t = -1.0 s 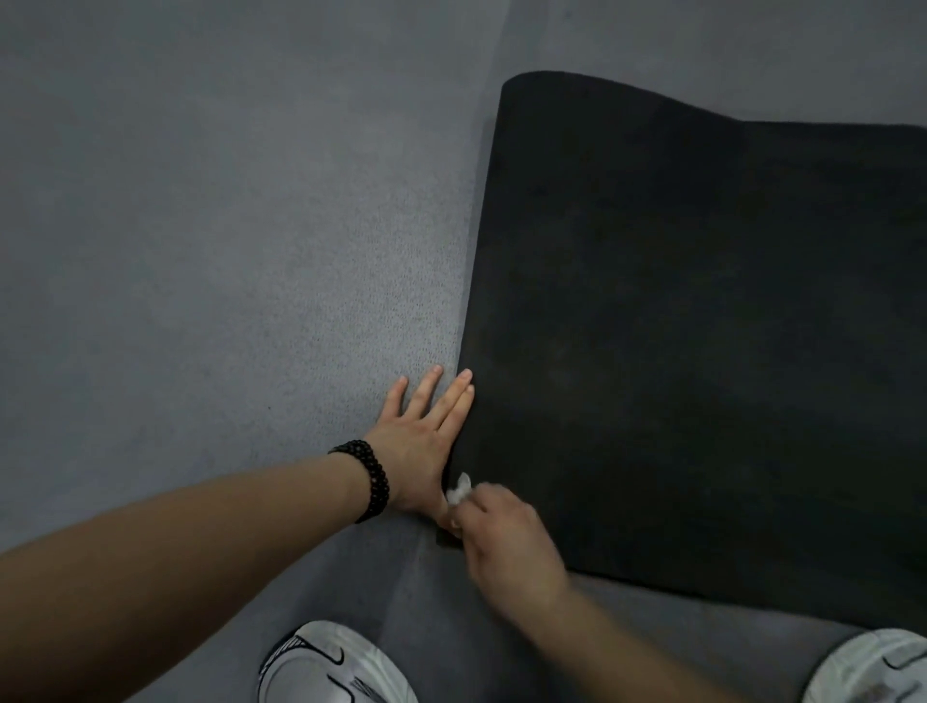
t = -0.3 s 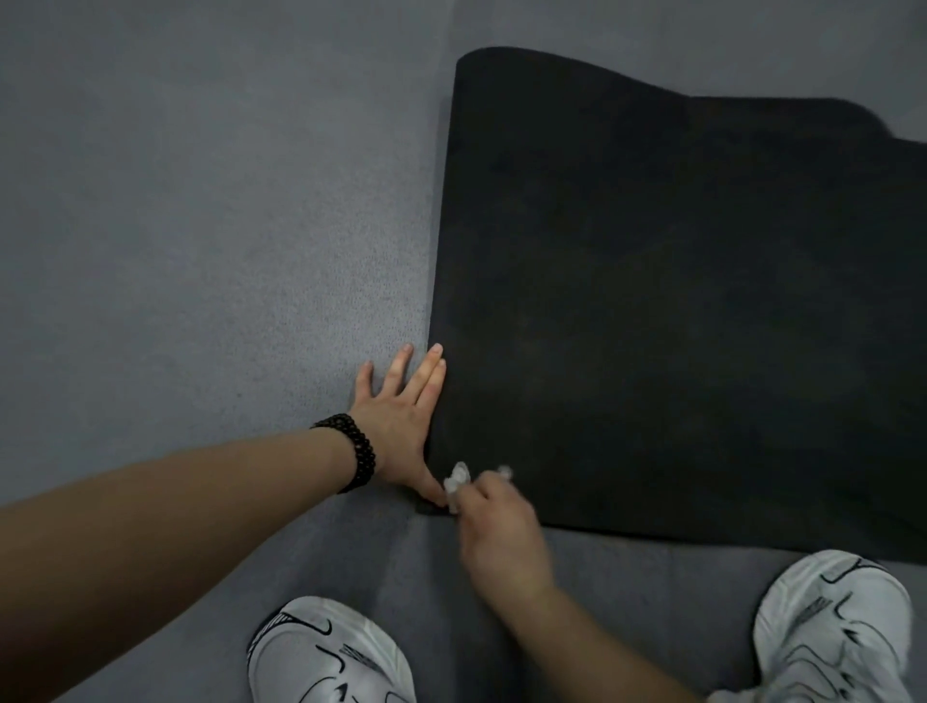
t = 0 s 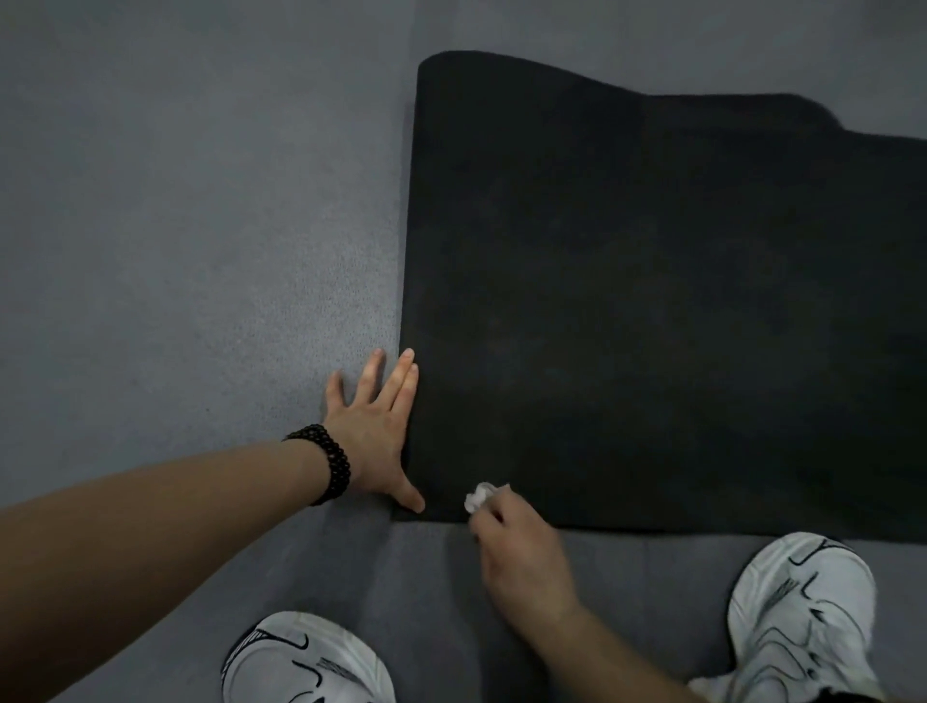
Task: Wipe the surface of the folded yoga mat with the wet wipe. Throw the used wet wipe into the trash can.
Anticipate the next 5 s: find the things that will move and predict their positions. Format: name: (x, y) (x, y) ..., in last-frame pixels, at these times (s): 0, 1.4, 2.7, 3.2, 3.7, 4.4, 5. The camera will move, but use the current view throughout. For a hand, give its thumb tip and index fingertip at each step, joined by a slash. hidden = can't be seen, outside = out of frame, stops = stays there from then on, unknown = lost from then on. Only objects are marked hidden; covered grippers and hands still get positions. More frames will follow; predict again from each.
crumpled white wet wipe: (481, 499) (509, 142) hidden hidden hidden hidden hidden
left hand: (426, 510)/(409, 365) (424, 143)/(374, 85) unknown
right hand: (486, 521)/(490, 527) (516, 128)/(507, 131) unknown

